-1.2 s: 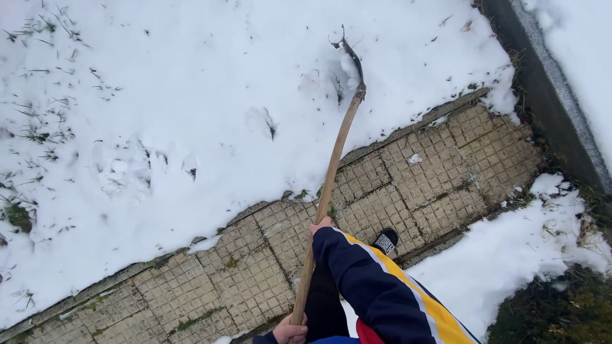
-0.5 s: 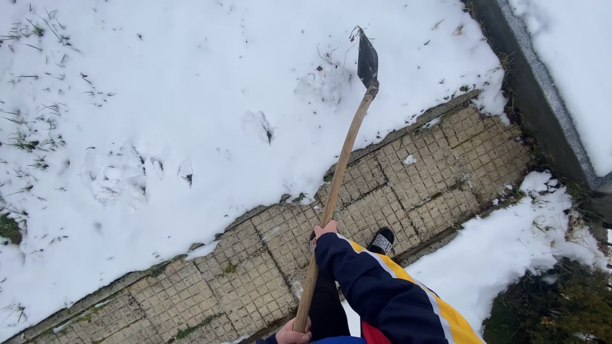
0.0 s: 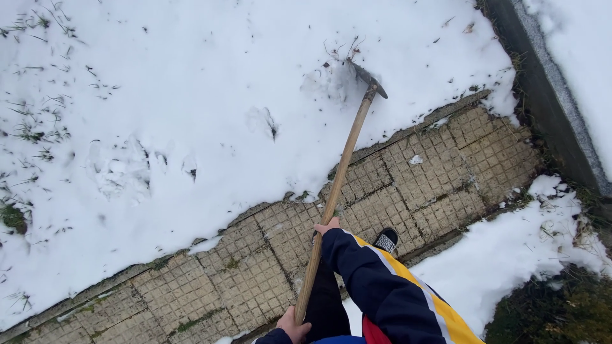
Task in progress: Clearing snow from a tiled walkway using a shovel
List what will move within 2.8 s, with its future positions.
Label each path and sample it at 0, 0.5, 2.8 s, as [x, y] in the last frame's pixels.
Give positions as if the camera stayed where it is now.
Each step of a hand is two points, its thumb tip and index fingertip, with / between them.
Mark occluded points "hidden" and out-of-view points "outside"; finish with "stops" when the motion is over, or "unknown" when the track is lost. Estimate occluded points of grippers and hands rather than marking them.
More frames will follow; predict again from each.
wooden-handled metal shovel: [340, 174] [343, 172] [436, 192]
left hand: [314, 326]/[305, 316] [307, 334]/[307, 329] [314, 323]/[314, 315]
right hand: [315, 225]/[327, 222] [321, 219]/[328, 219] [376, 220]/[379, 231]

